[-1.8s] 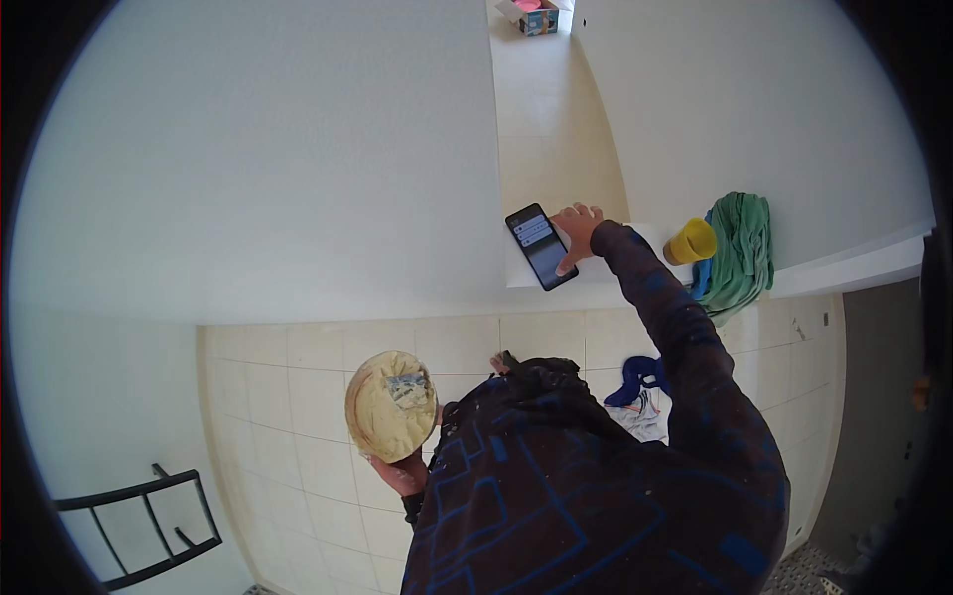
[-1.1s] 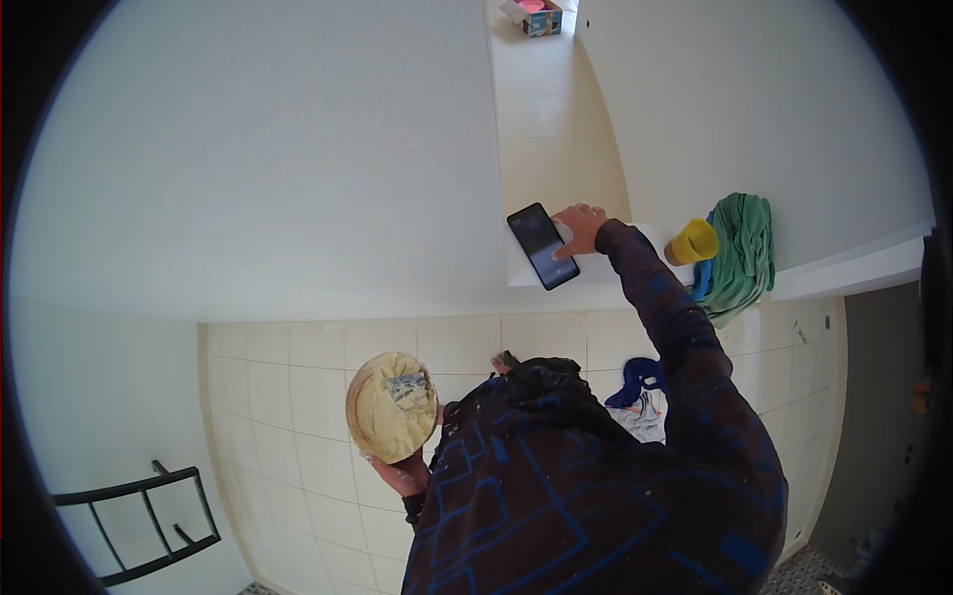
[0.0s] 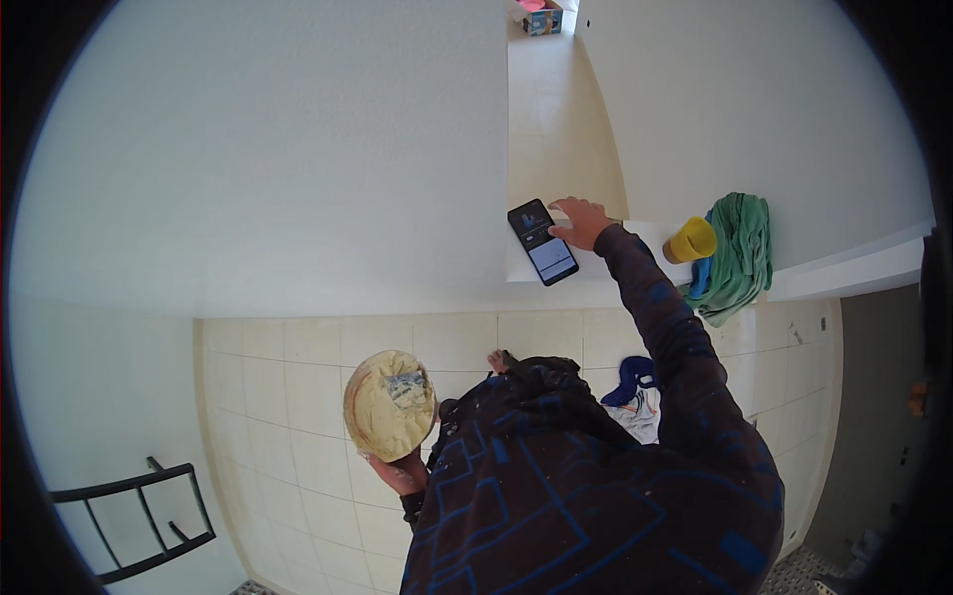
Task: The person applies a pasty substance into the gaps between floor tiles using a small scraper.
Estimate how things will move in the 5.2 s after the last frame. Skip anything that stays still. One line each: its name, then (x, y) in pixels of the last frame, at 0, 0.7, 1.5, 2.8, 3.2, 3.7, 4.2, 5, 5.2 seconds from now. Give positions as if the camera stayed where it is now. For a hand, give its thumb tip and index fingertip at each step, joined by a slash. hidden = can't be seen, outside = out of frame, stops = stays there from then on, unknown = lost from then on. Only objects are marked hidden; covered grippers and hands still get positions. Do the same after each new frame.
round tub of beige grout: (389, 406) (389, 406) (389, 405) (390, 404) (389, 405) (394, 404) (427, 408) (399, 366) (405, 324)
small gray-blue scraper: (405, 387) (404, 387) (405, 386) (406, 385) (405, 385) (412, 384) (440, 389) (404, 352) (448, 339)
left hand: (362, 447)/(366, 424) (367, 445)/(367, 425) (361, 446)/(366, 426) (363, 443)/(365, 422) (359, 446)/(366, 424) (364, 445)/(369, 422) (407, 463)/(411, 438) (392, 389)/(384, 380) (367, 354)/(373, 336)
right hand: (551, 235)/(551, 210) (554, 222)/(545, 204) (558, 218)/(548, 203) (553, 240)/(549, 205) (544, 219)/(553, 200) (578, 202)/(585, 192) (463, 379)/(455, 367) (413, 349)/(398, 341) (427, 316)/(414, 306)

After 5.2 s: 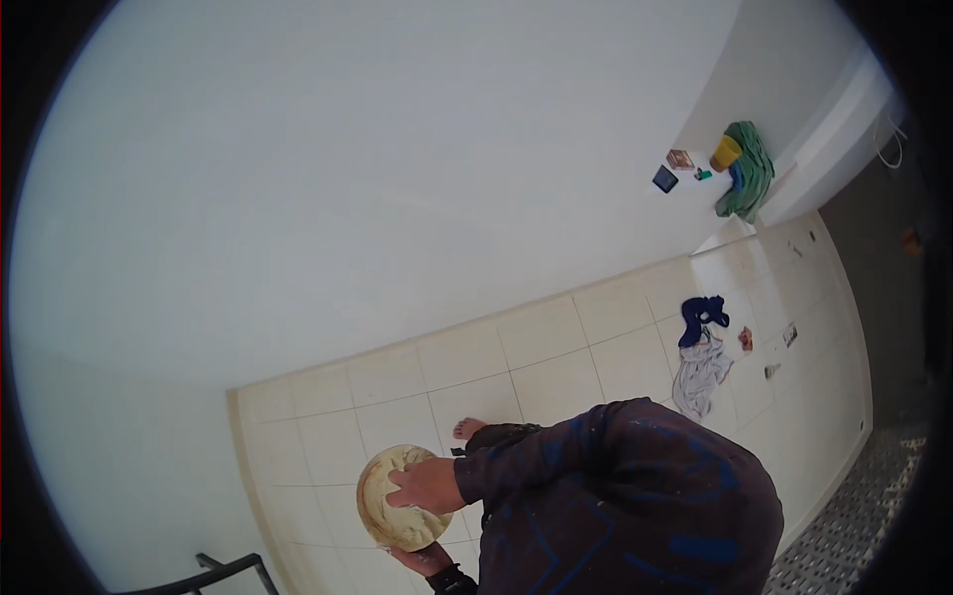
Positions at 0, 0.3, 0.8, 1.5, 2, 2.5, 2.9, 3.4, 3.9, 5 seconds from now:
round tub of beige grout: (402, 498) (467, 467) (604, 350) (644, 321) (487, 420) (355, 486) (306, 484) (292, 490) (318, 477) (323, 475)
small gray-blue scraper: (450, 520) (506, 482) (648, 335) (672, 293) (496, 445) (345, 506) (259, 466) (230, 413) (224, 383) (279, 399)
left hand: (383, 544)/(379, 519) (427, 495)/(434, 468) (582, 358)/(572, 345) (612, 350)/(609, 329) (461, 478)/(457, 445) (345, 523)/(343, 501) (301, 520)/(308, 500) (291, 522)/(294, 509) (317, 503)/(317, 495) (321, 498)/(323, 493)
right hand: (420, 504)/(404, 499) (516, 487)/(505, 478) (656, 336)/(652, 329) (684, 297)/(671, 288) (515, 439)/(494, 435) (348, 503)/(335, 496) (254, 463)/(259, 463) (229, 413)/(231, 412) (224, 382)/(219, 382) (280, 396)/(279, 399)

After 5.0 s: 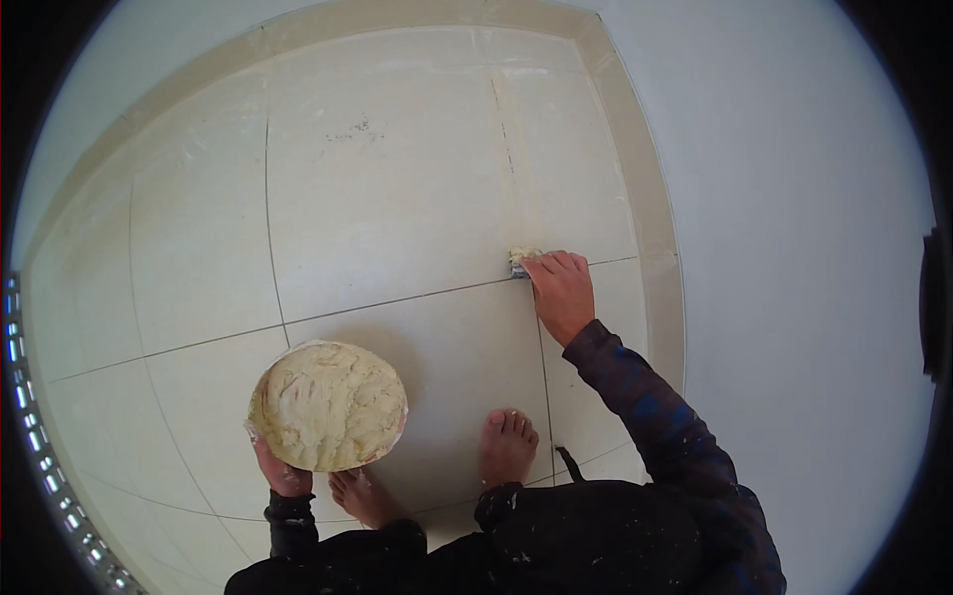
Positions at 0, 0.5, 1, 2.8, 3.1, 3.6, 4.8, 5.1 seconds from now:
round tub of beige grout: (328, 406) (315, 408) (307, 395) (300, 397) (304, 398) stops
small gray-blue scraper: (524, 262) (509, 292) (513, 299) (595, 258) (609, 236) (592, 243) (609, 251) (614, 253)
left hand: (268, 429)/(273, 397) (255, 430)/(258, 402) (242, 415)/(251, 385) (243, 417)/(246, 385) stops
right hand: (538, 276)/(526, 263) (518, 310)/(514, 292) (533, 304)/(522, 290) (601, 274)/(602, 259) (615, 251)/(618, 237) (600, 255)/(607, 243) (611, 263)/(616, 257) (616, 262)/(619, 260)

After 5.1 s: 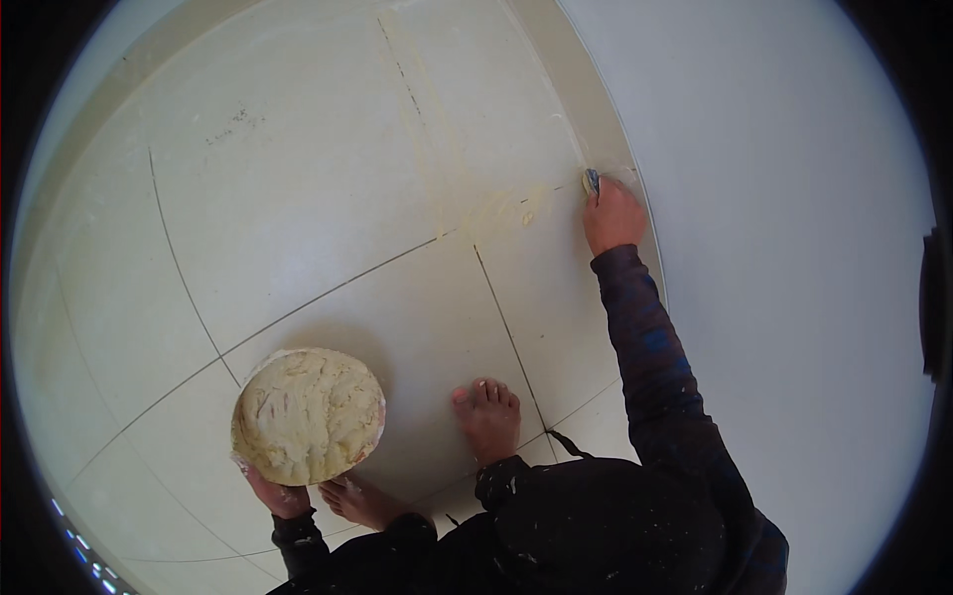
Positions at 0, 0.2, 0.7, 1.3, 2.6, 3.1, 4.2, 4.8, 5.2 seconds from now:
small gray-blue scraper: (591, 184) (583, 190) (572, 197) (578, 184) (530, 194) (543, 184) (471, 147) (470, 117) (425, 68)
left hand: (256, 452)/(254, 421) (268, 455)/(251, 425) (264, 454)/(253, 425) (273, 452)/(254, 424) (237, 451)/(244, 416) (234, 453)/(242, 415) (241, 454)/(242, 424) (269, 465)/(256, 441) (264, 465)/(263, 439)
right hand: (596, 194)/(599, 190) (587, 201)/(590, 195) (581, 204)/(588, 196) (584, 193)/(587, 178) (523, 210)/(529, 197) (548, 197)/(551, 183) (472, 158)/(474, 145) (482, 122)/(471, 108) (438, 75)/(434, 67)

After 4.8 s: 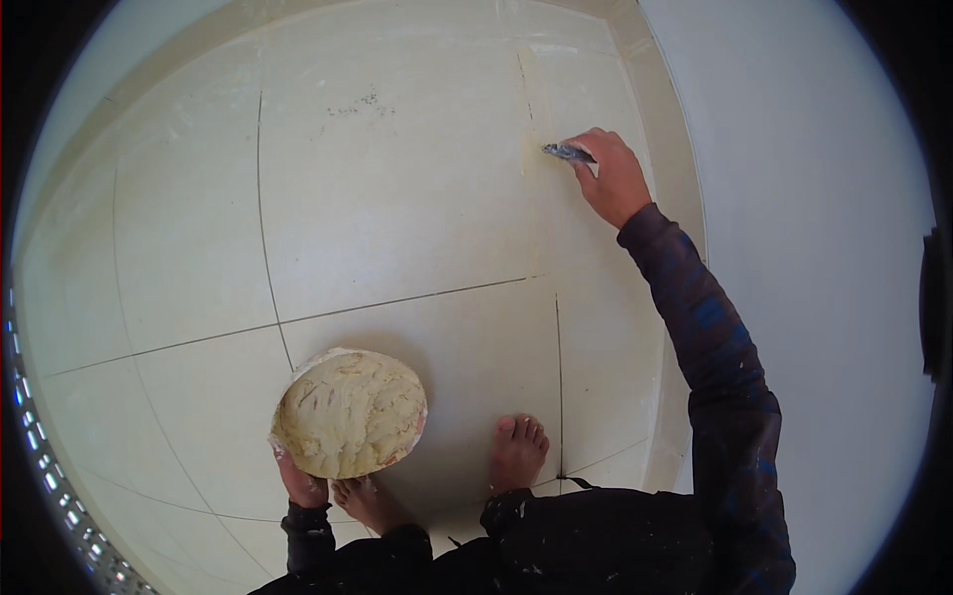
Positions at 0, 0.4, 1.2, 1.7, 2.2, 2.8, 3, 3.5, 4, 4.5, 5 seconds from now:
round tub of beige grout: (350, 414) (359, 416) (374, 409) (373, 414) (377, 414) (373, 409) (374, 412) (374, 407) (372, 407) (364, 411) (355, 413)
small gray-blue scraper: (567, 153) (530, 90) (551, 12) outside (540, 41) (537, 68) outside (525, 190) (498, 226) (513, 236) (549, 269)
left hand: (303, 438)/(294, 412) (298, 437)/(301, 412) (342, 436)/(320, 408) (302, 434)/(313, 411) (319, 435)/(324, 411) (315, 426)/(324, 400) (321, 435)/(325, 408) (310, 426)/(321, 401) (313, 426)/(325, 400) (306, 434)/(316, 409) (296, 435)/(303, 412)
right hand: (578, 161)/(570, 144) (541, 101)/(539, 91) (552, 24)/(566, 20) (569, 4)/outside (558, 44)/(540, 34) (553, 78)/(543, 56) outside (561, 193)/(532, 180) (515, 252)/(499, 233) (522, 253)/(524, 231) (557, 284)/(557, 261)

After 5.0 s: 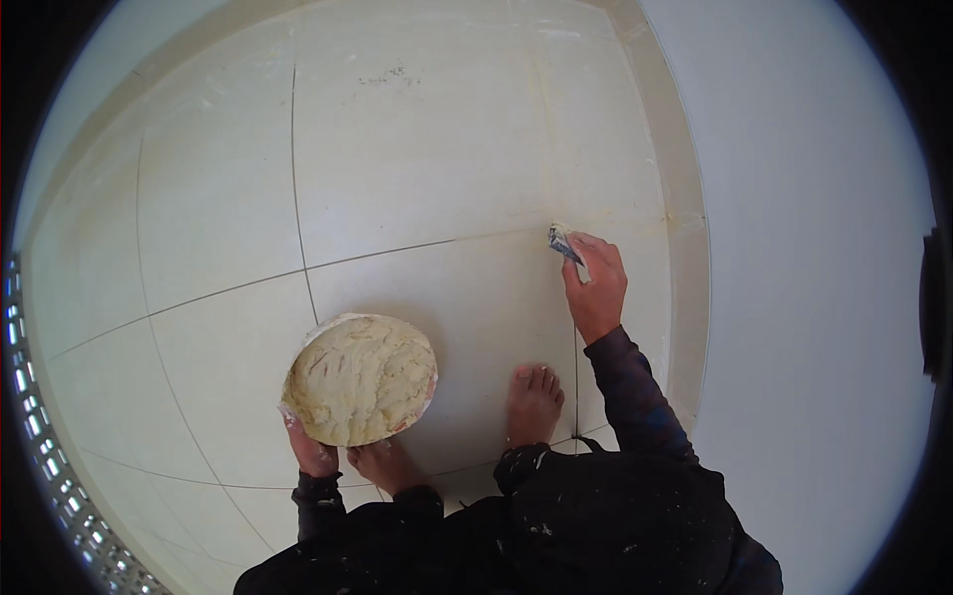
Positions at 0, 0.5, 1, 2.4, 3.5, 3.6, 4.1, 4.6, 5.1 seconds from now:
small gray-blue scraper: (564, 245) (586, 234) (558, 283) (558, 294) (558, 323) (565, 351) (596, 189) (545, 193) (577, 266)
left hand: (299, 402)/(304, 378) (302, 392)/(315, 365) (300, 392)/(313, 365) (327, 403)/(318, 378) (291, 404)/(304, 378) (287, 401)/(306, 373) (291, 404)/(299, 379) (282, 408)/(300, 380) (286, 411)/(293, 385)
right hand: (570, 260)/(572, 239) (587, 245)/(591, 227) (561, 304)/(561, 288) (549, 308)/(582, 285) (575, 339)/(563, 325) (579, 366)/(569, 353) (604, 201)/(602, 184) (565, 202)/(552, 185) (592, 272)/(581, 255)

